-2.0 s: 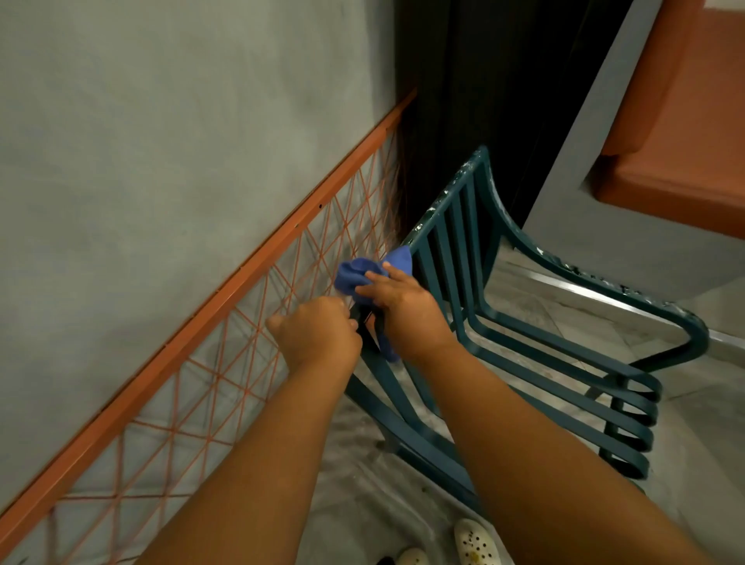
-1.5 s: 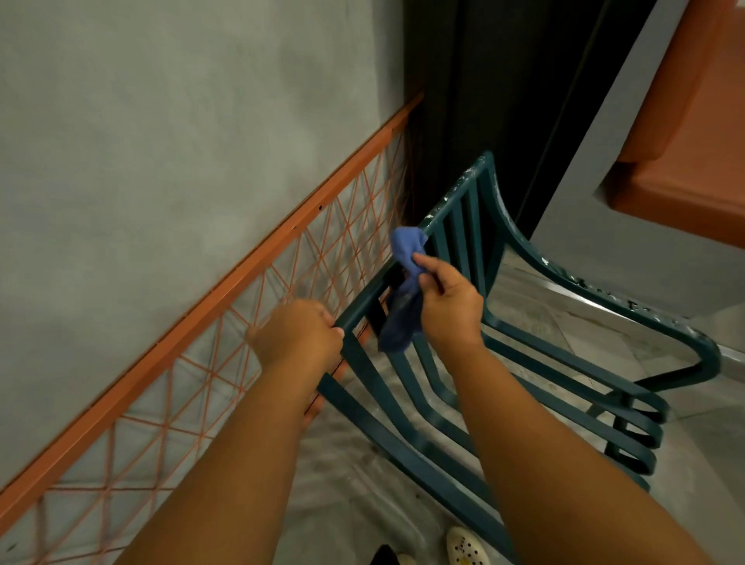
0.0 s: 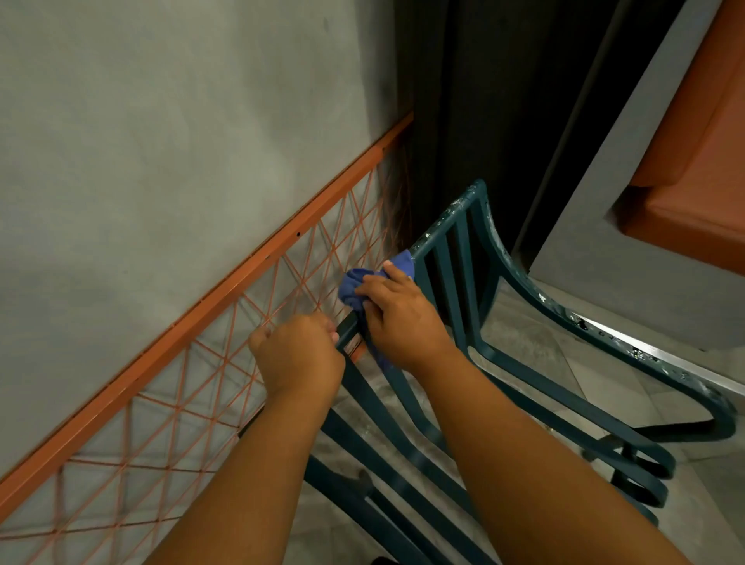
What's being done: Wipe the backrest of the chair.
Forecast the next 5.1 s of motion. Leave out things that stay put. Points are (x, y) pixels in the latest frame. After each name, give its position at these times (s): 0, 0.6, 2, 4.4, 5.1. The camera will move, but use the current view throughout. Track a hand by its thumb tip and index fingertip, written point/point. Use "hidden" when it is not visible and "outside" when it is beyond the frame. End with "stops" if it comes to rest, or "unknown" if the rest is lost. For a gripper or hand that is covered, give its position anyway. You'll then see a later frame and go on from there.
blue cleaning cloth: (370, 285) (365, 300) (399, 269) (474, 293) (445, 217)
left hand: (326, 331)/(331, 329) (326, 333)/(328, 332) (368, 277)/(356, 255) (399, 236)/(393, 228) (398, 244)/(389, 231)
right hand: (370, 302)/(360, 294) (372, 324)/(361, 306) (395, 281)/(388, 259) (486, 258)/(469, 251) (418, 227)/(411, 217)

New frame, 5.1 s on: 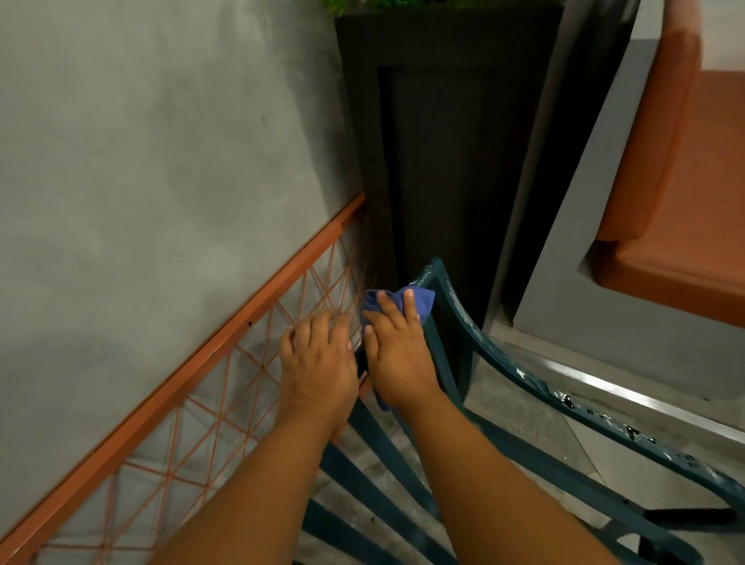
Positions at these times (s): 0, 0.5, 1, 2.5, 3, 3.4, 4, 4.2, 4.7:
blue cleaning cloth: (398, 306) (389, 310) (398, 302) (430, 268) (427, 331) (417, 281) (443, 265) (406, 293) (408, 284)
left hand: (345, 344)/(339, 325) (353, 341)/(342, 322) (360, 342)/(345, 327) stops
right hand: (367, 323)/(363, 306) (377, 328)/(376, 305) (397, 314)/(393, 296) (388, 296)/(393, 293) (377, 294)/(388, 300) (387, 306)/(382, 305) (398, 277)/(403, 273) (376, 312)/(371, 310) (387, 299)/(401, 271)

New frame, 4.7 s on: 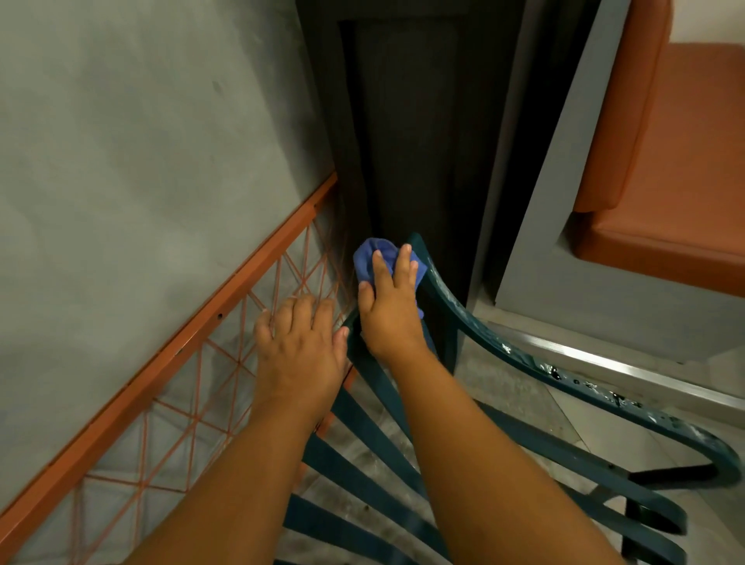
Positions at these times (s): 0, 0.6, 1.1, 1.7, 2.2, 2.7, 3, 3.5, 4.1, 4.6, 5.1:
blue cleaning cloth: (387, 263) (398, 296) (409, 221) (420, 234) (435, 269) (437, 256) (424, 287) (425, 253) (447, 283) (453, 289) (428, 257)
left hand: (337, 327)/(319, 310) (346, 327)/(347, 298) (379, 293)/(378, 267) (377, 294)/(379, 268) (376, 297)/(379, 269) (373, 299)/(379, 271) (375, 298)/(379, 270) (376, 296)/(380, 270) (380, 296)/(391, 259) stops
right hand: (365, 280)/(378, 250) (413, 280)/(408, 267) (417, 232)/(415, 216) (415, 249)/(429, 225) (425, 291)/(435, 262) (435, 272)/(442, 251) (432, 250)/(423, 252) (434, 250)/(428, 245) (444, 315)/(451, 270) (447, 313)/(457, 273) (433, 277)/(437, 243)

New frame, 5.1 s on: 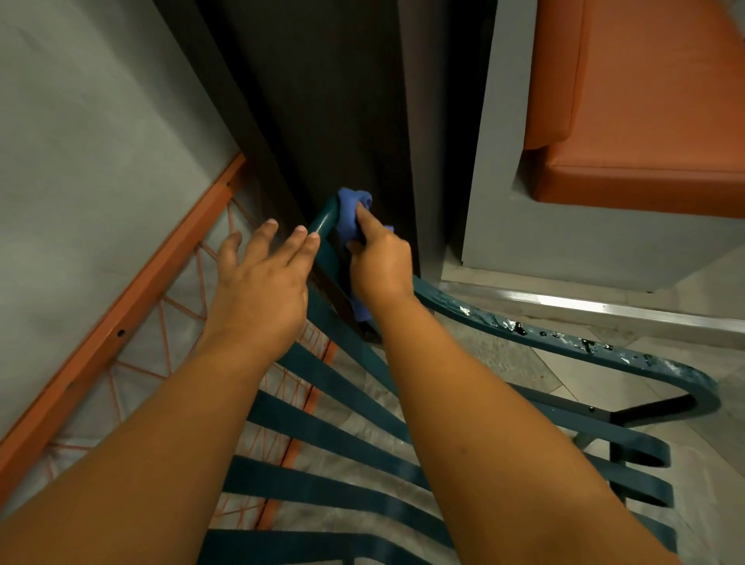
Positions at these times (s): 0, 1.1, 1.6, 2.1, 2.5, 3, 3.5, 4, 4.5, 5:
blue cleaning cloth: (355, 221) (405, 332) (414, 277) (456, 304) (470, 311) (476, 314) (505, 324) (519, 329) (494, 317) (505, 328)
left hand: (295, 278)/(307, 230) (289, 275)/(301, 234) (368, 288)/(390, 244) (378, 297)/(396, 253) (381, 303)/(400, 257) (384, 309)/(406, 262) (377, 318)/(413, 270) (378, 327)/(416, 272) (385, 326)/(420, 273) (423, 341)/(452, 288)
right hand: (364, 243)/(363, 203) (436, 302)/(439, 290) (413, 306)/(419, 255) (434, 312)/(444, 265) (437, 314)/(450, 272) (458, 329)/(454, 279) (498, 346)/(490, 293) (508, 349)/(500, 296) (477, 335)/(471, 285) (518, 325)/(504, 292)

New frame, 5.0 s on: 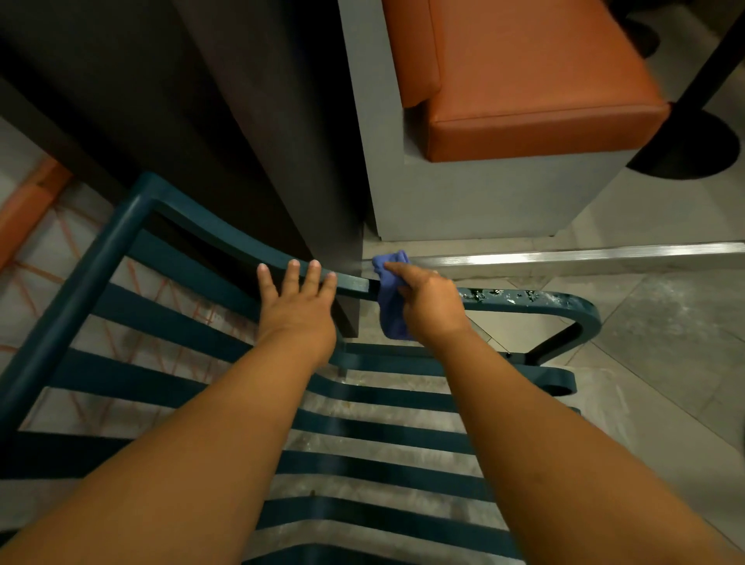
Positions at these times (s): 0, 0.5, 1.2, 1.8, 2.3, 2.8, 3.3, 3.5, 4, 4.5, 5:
blue cleaning cloth: (395, 295) (421, 290) (478, 290) (515, 299) (508, 299) (505, 298) (508, 291) (511, 301) (506, 301) (499, 308) (510, 302)
left hand: (308, 326)/(332, 263) (329, 335)/(352, 271) (327, 342)/(355, 273) (324, 345)/(355, 274) (334, 337)/(361, 273) (337, 338)/(364, 274) (412, 335)/(437, 275) (413, 330)/(441, 273) (412, 339)/(444, 274) stops
right hand: (406, 289)/(387, 257) (374, 290)/(392, 258) (475, 312)/(459, 266) (494, 306)/(490, 270) (497, 319)/(483, 265) (493, 319)/(476, 265) (491, 294)/(489, 254) (503, 321)/(494, 270) (491, 318)/(480, 265) (480, 315)/(467, 266) (497, 332)/(477, 268)

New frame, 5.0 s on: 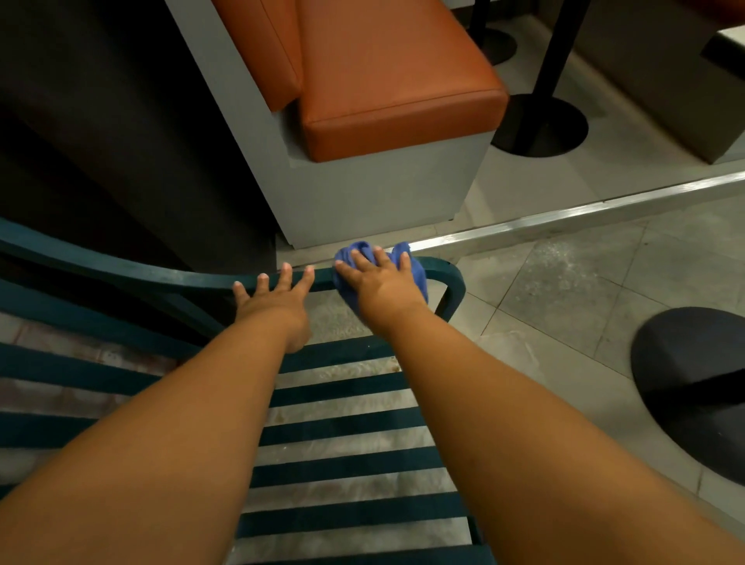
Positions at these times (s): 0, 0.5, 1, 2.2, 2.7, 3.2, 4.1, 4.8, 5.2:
blue cleaning cloth: (375, 274) (399, 267) (431, 268) (438, 294) (429, 291) (432, 298) (436, 288) (424, 263) (436, 313)
left hand: (283, 326)/(310, 261) (343, 310)/(372, 248) (356, 309)/(377, 250) (389, 303)/(399, 240) (388, 302)/(398, 240) (392, 302)/(400, 239) (386, 308)/(399, 240) (350, 296)/(366, 243) (340, 305)/(366, 240)
right hand: (369, 305)/(338, 247) (398, 276)/(387, 249) (412, 269)/(405, 244) (438, 249)/(430, 264) (450, 257)/(432, 261) (460, 280)/(442, 280) (452, 282)/(444, 274) (404, 265)/(405, 240) (450, 282)/(441, 293)

